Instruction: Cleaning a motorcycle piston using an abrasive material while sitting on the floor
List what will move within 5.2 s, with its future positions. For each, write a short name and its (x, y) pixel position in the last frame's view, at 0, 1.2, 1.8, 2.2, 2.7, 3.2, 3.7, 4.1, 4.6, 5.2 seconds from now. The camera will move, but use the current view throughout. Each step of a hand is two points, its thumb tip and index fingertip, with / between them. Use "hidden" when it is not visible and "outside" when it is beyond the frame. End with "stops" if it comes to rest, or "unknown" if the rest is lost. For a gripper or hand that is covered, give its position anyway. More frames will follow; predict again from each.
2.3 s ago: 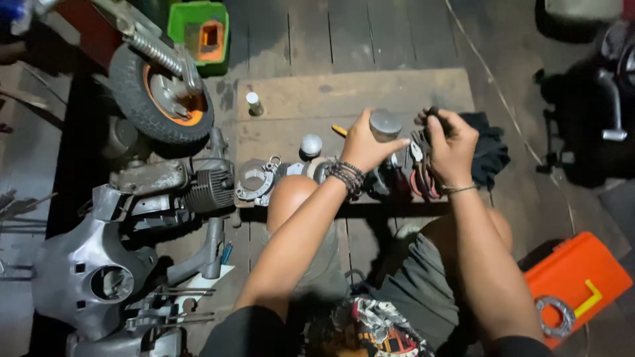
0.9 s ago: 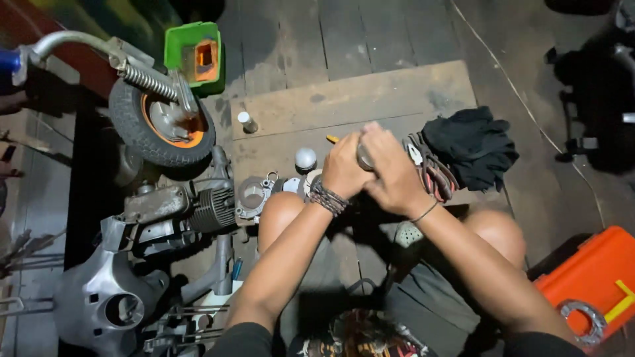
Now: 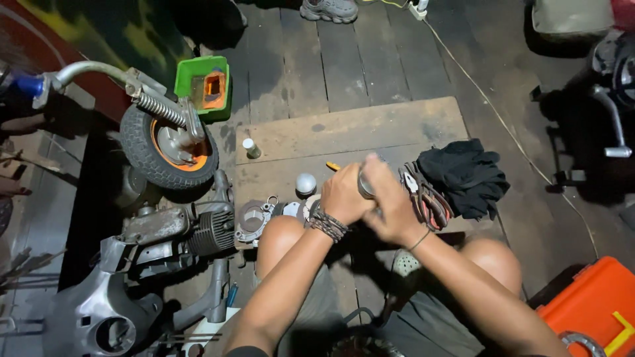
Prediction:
grey metal piston: (365, 184) (355, 190) (355, 185) (366, 182) (363, 181) (352, 183) (363, 178) stops
left hand: (373, 198)/(362, 179) (367, 190)/(357, 178) (372, 190)/(362, 177) (374, 195)/(361, 182) (367, 188)/(355, 178) (365, 184)/(354, 176) (362, 185)/(356, 179) (367, 188)/(356, 176) (369, 187)/(359, 179) (363, 188)/(352, 180)
right hand: (361, 212)/(364, 168) (358, 223)/(353, 175) (359, 215)/(354, 171) (367, 197)/(363, 162) (364, 196)/(362, 163) (354, 220)/(352, 174) (363, 194)/(361, 163) (359, 212)/(356, 170) (362, 200)/(360, 163) (357, 209)/(357, 171)

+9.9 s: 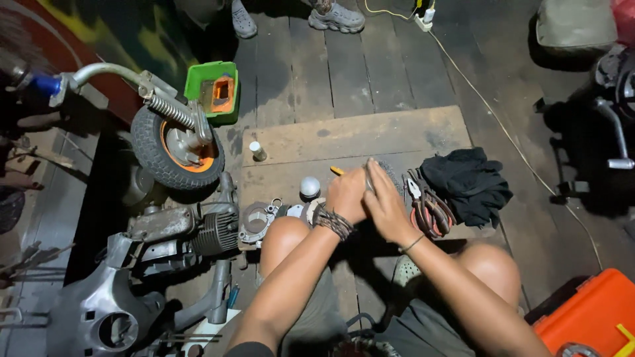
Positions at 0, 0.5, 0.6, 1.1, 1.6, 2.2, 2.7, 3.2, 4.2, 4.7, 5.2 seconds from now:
left hand: (370, 194)/(364, 185) (361, 186)/(354, 179) (370, 194)/(365, 186) (361, 184)/(352, 178) (368, 188)/(362, 187) (367, 192)/(363, 187) (361, 187)/(354, 186) (365, 193)/(358, 188) (362, 190)/(357, 182) (369, 190)/(363, 186) (362, 185)/(356, 177)
right hand: (367, 193)/(368, 165) (354, 206)/(359, 171) (363, 194)/(365, 166) (357, 204)/(360, 171) (361, 196)/(365, 166) (363, 195)/(366, 167) (358, 198)/(362, 167) (357, 203)/(363, 171) (353, 204)/(360, 170) (361, 195)/(366, 166) (358, 199)/(364, 167)

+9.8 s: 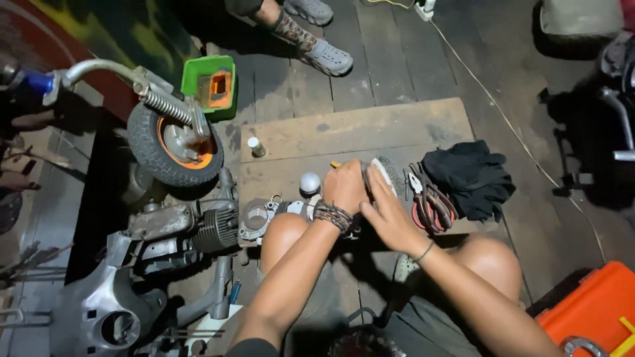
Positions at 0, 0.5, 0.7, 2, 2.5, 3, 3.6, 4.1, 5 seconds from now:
left hand: (363, 184)/(358, 177) (366, 177)/(362, 173) (372, 183)/(366, 176) (381, 185)/(363, 151) (364, 187)/(355, 160) (364, 186)/(355, 166) (373, 193)/(357, 161) (367, 190)/(357, 162) (363, 188)/(357, 161)
right hand: (361, 204)/(367, 170) (358, 187)/(366, 159) (360, 188)/(369, 160) (391, 174)/(379, 162) (353, 204)/(357, 166) (356, 209)/(353, 173) (375, 189)/(370, 157) (374, 190)/(367, 160) (367, 203)/(359, 171)

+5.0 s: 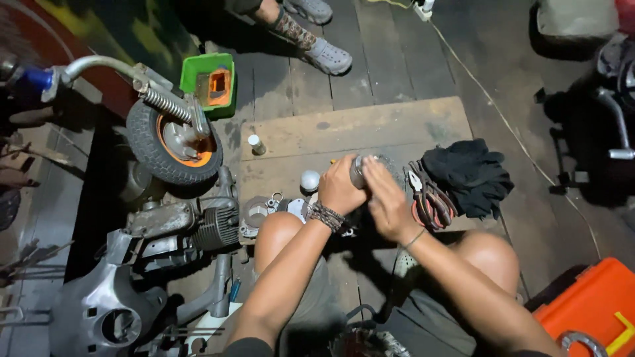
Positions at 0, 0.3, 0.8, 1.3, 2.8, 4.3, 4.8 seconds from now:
right hand: (370, 200)/(362, 168) (377, 186)/(368, 159) (371, 189)/(365, 161) (366, 195)/(359, 169) (358, 203)/(355, 170) (356, 206)/(358, 167) (358, 196)/(358, 164)

